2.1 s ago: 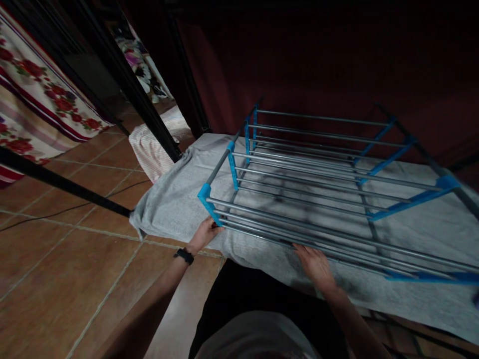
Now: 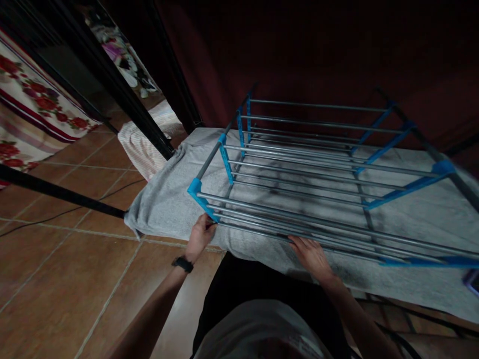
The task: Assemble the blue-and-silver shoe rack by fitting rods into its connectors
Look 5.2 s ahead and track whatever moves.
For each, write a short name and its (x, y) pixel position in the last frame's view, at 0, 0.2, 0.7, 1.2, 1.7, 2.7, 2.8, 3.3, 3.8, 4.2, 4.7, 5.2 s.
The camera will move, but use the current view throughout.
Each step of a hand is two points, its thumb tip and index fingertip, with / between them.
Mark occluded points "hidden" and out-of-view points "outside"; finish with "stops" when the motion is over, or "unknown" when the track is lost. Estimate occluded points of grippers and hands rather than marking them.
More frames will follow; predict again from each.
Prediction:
blue-and-silver shoe rack: (296, 179) (296, 177) (296, 177) (298, 170) (298, 169) (302, 173) stops
silver metal rod: (292, 239) (292, 239) (282, 235) (280, 233) (279, 233) (288, 236) stops
left hand: (214, 226)/(214, 221) (224, 239)/(226, 232) (255, 234)/(257, 229) (248, 231)/(256, 230) (255, 232)/(258, 230) (318, 242)/(334, 240) (319, 242)/(334, 239) (319, 238)/(327, 238) (323, 241)/(332, 237) stops
right hand: (293, 247)/(288, 240) (306, 253)/(301, 243) (398, 280)/(408, 273) (392, 261)/(388, 262) (393, 262)/(387, 259) (391, 260)/(388, 258) (391, 259)/(387, 259) (388, 258)/(386, 256) stops

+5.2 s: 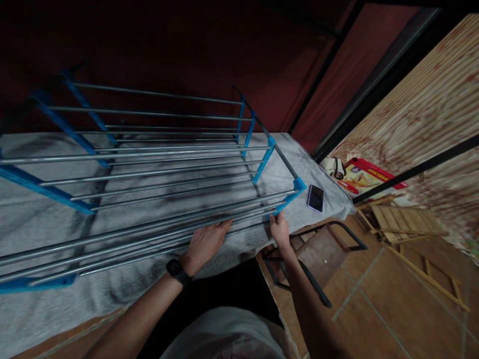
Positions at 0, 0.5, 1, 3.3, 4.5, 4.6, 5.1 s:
blue-and-silver shoe rack: (187, 175) (190, 174) (179, 178) (179, 181) (185, 184) (186, 184) (189, 184)
silver metal rod: (189, 245) (188, 246) (191, 246) (193, 247) (206, 244) stops
left hand: (227, 230)/(233, 221) (226, 230)/(233, 222) (226, 233)/(234, 225) (78, 306)/(87, 294) (72, 295)/(74, 290) (71, 295)/(74, 289) (74, 292)/(75, 287)

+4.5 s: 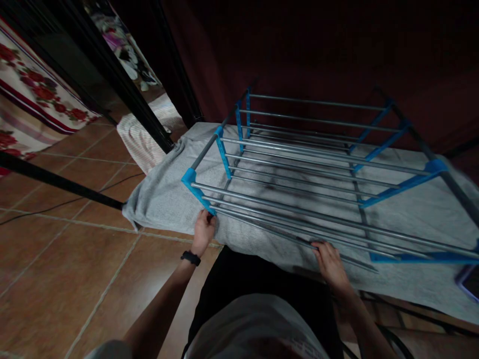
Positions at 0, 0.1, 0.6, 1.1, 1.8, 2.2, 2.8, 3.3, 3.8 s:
blue-and-silver shoe rack: (290, 177) (291, 178) (292, 178) (292, 178) (289, 168) stops
silver metal rod: (288, 236) (289, 237) (291, 238) (291, 238) (281, 231) (281, 229) (278, 229) stops
left hand: (214, 218)/(215, 216) (214, 218)/(215, 216) (215, 217)/(215, 215) (215, 216)/(215, 216) (213, 223)/(209, 218) (253, 231)/(259, 221) (268, 232)/(272, 225) stops
right hand: (315, 252)/(311, 247) (315, 253)/(310, 247) (315, 254)/(309, 248) (315, 253)/(309, 247) (314, 246)/(308, 241) (314, 244)/(307, 237) (313, 242)/(307, 236) (371, 269)/(372, 262) (378, 265)/(376, 253)

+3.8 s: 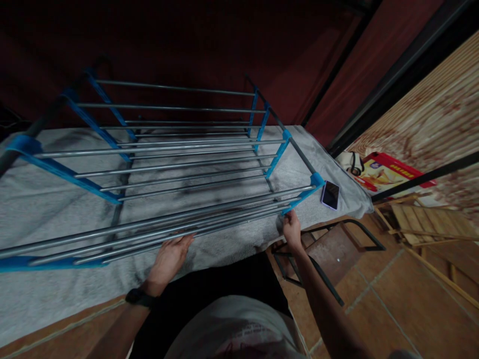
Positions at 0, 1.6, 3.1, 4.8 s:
blue-and-silver shoe rack: (198, 167) (200, 167) (205, 176) (211, 175)
silver metal rod: (202, 234) (203, 234) (211, 239) (202, 246)
left hand: (192, 242)/(195, 235) (191, 242)/(196, 234) (108, 273)/(107, 273) outside/(16, 223)

